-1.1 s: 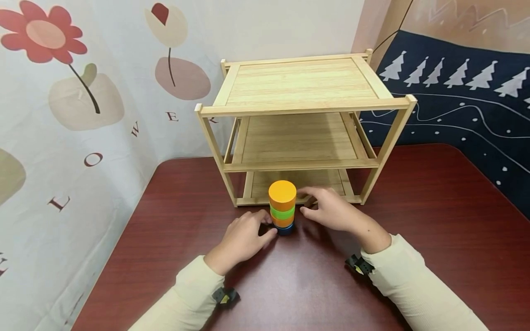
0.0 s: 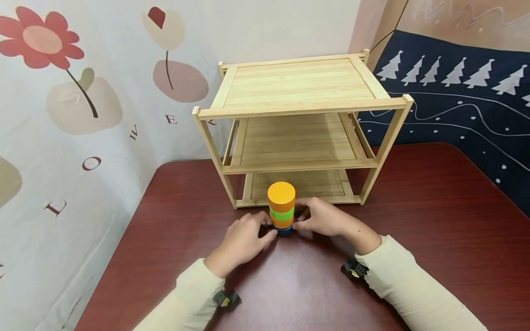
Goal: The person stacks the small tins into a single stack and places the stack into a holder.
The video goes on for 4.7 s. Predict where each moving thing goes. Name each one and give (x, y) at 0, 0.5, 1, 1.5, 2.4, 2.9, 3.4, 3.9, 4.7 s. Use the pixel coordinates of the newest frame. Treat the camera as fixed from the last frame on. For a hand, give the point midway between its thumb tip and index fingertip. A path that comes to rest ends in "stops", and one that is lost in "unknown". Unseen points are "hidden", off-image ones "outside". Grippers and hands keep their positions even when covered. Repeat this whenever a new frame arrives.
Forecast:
left hand: (267, 229) (267, 229) (267, 230) (267, 230) (263, 222) (260, 206) (267, 204) stops
right hand: (282, 219) (279, 222) (278, 225) (276, 225) (276, 226) (276, 225) (275, 226) stops

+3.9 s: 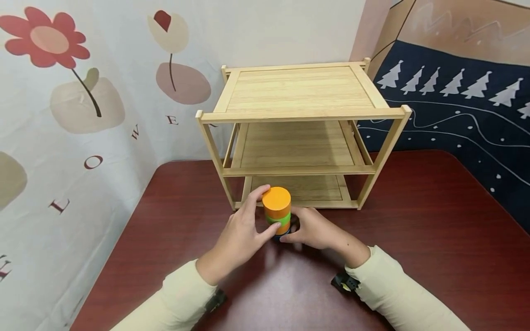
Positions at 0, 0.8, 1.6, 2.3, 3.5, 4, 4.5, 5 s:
stack of orange, green and blue tins: (278, 213) (278, 208) (283, 201) (284, 190) (287, 149) (288, 127) (295, 104) (299, 74)
left hand: (267, 207) (265, 204) (270, 196) (271, 185) (273, 137) (273, 110) (280, 85) (285, 48)
right hand: (271, 230) (269, 227) (277, 222) (279, 214) (282, 182) (282, 163) (287, 145) (292, 120)

